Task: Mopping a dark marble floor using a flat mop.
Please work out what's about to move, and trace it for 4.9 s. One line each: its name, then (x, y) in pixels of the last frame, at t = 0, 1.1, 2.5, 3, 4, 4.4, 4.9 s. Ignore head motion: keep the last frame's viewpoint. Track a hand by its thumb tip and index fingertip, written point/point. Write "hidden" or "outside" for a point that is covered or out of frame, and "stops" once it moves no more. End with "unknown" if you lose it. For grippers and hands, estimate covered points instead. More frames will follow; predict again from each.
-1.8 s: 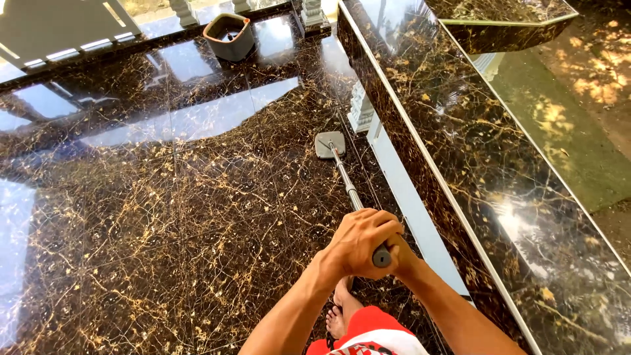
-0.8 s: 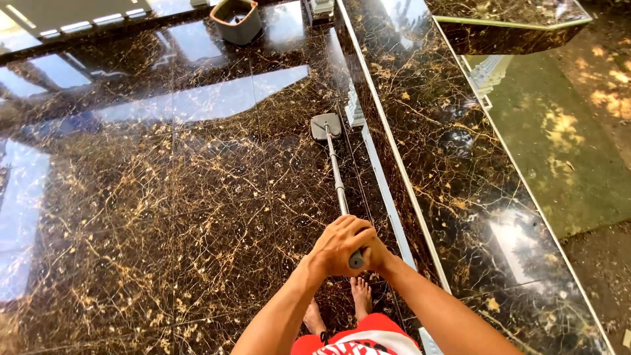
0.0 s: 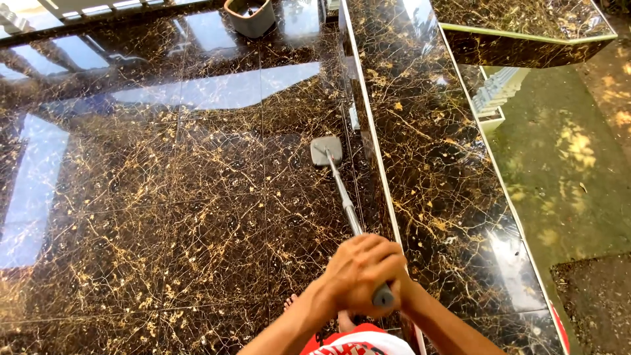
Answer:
gray flat mop with metal handle: (345, 197) (341, 199) (340, 192) (337, 143) (293, 354) (304, 292) (299, 191)
left hand: (391, 281)/(398, 264) (376, 273)/(386, 259) (369, 269)/(380, 247) (366, 192)/(373, 175) outside outside (337, 270)/(343, 252)
right hand: (363, 246)/(351, 248) (352, 265)/(346, 259) (350, 261)/(346, 250) (346, 203)/(341, 186) outside (329, 347)/(322, 325) (314, 264)/(313, 253)

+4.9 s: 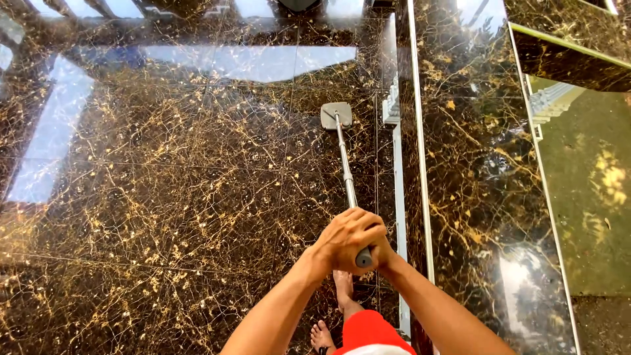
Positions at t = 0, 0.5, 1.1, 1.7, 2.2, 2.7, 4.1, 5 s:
gray flat mop with metal handle: (346, 168) (335, 124) (341, 167) (300, 236) (322, 176) (336, 129) (279, 266) (314, 102)
left hand: (373, 249)/(382, 233) (356, 180)/(365, 164) (361, 238)/(373, 221) (313, 340)/(330, 315) (332, 267)/(348, 245) (352, 201)/(358, 189) outside (325, 161)/(332, 149)
right hand: (346, 241)/(346, 231) (337, 185)/(336, 176) (339, 237)/(340, 223) (299, 325)/(298, 301) (314, 261)/(313, 247) (329, 213)/(330, 204) (281, 350)/(285, 328) (315, 171)/(315, 169)

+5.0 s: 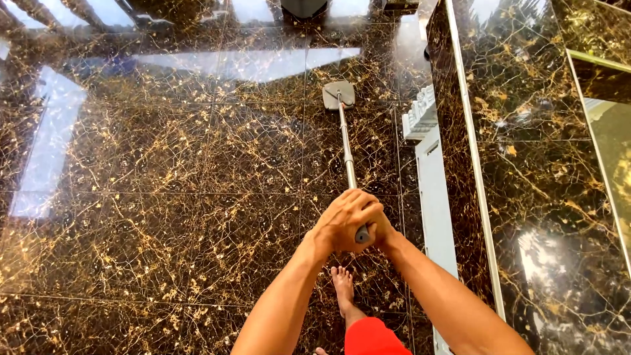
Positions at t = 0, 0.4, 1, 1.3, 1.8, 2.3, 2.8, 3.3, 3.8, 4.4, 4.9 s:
gray flat mop with metal handle: (347, 148) (351, 170) (336, 343) outside (330, 224) (323, 159) (307, 234) (239, 345) (280, 294) outside (276, 254)
left hand: (372, 224)/(378, 211) (381, 260)/(387, 247) outside outside (359, 331)/(369, 313) (344, 240)/(352, 226) (328, 350)/(335, 330) outside outside outside outside/(303, 354)
right hand: (349, 218)/(348, 215) (356, 243)/(354, 238) outside outside (332, 292)/(331, 282) (336, 245)/(337, 236) (321, 307)/(324, 296) outside outside outside (286, 337)/(284, 326)

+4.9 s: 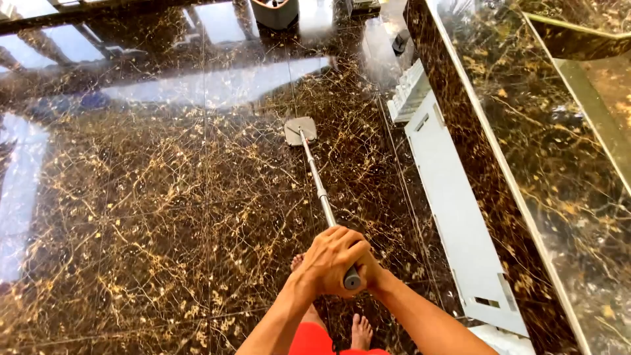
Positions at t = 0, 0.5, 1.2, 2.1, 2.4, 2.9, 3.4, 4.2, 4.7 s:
gray flat mop with metal handle: (319, 187) (283, 117) (285, 164) (297, 235) (287, 184) (274, 126) (265, 159) (267, 288) (260, 187)
left hand: (359, 272)/(364, 251) (303, 177)/(310, 163) (313, 248)/(321, 226) outside/(348, 323) (316, 279)/(323, 255) (295, 188)/(304, 167) (292, 234)/(300, 203) outside (291, 260)/(291, 249)
right hand: (338, 263)/(334, 253) (291, 181)/(290, 179) (294, 242)/(295, 236) (313, 314)/(310, 293) (297, 274)/(296, 268) (286, 198)/(285, 189) (283, 237)/(285, 207) outside (278, 267)/(276, 255)

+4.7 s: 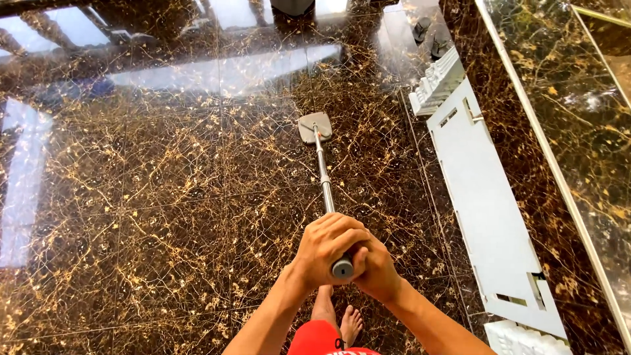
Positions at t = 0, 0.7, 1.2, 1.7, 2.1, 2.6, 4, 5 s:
gray flat mop with metal handle: (324, 177) (320, 159) (325, 296) (323, 280) (304, 190) (288, 126) (310, 223) (299, 185)
left hand: (364, 249)/(365, 238) (359, 223)/(357, 218) outside outside (340, 271)/(339, 261) (316, 185)/(316, 177) (360, 320)/(357, 309) (342, 262)/(337, 253)
right hand: (340, 255)/(339, 244) (343, 232)/(345, 229) outside outside/(345, 349) (322, 279)/(323, 263) (305, 198)/(306, 196) (329, 321)/(330, 303) (318, 266)/(321, 257)

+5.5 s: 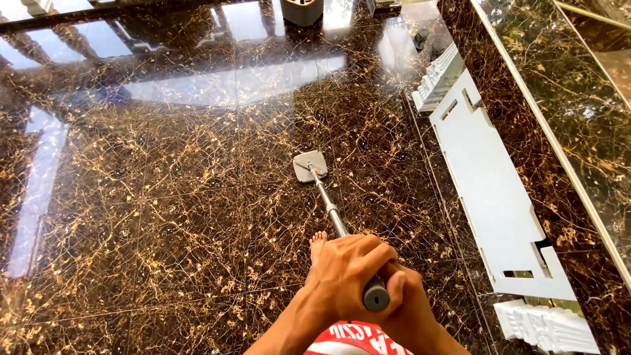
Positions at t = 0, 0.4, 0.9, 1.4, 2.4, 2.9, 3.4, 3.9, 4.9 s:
gray flat mop with metal handle: (330, 207) (314, 187) (285, 128) (277, 103) (330, 214) (304, 190) (272, 221) (273, 147) (275, 92)
left hand: (395, 278)/(385, 264) (379, 268)/(368, 248) (319, 196)/(317, 186) (309, 154)/(308, 145) (402, 285)/(391, 265) (352, 256)/(345, 243) (324, 297)/(317, 277) (304, 198)/(303, 187) (309, 132)/(306, 126)
right hand: (357, 290)/(360, 277) (354, 259)/(338, 253) (296, 204)/(302, 194) (294, 167)/(298, 159) (371, 282)/(363, 271) (329, 258)/(327, 250) (310, 287)/(304, 279) (293, 199)/(291, 203) (292, 141)/(295, 141)

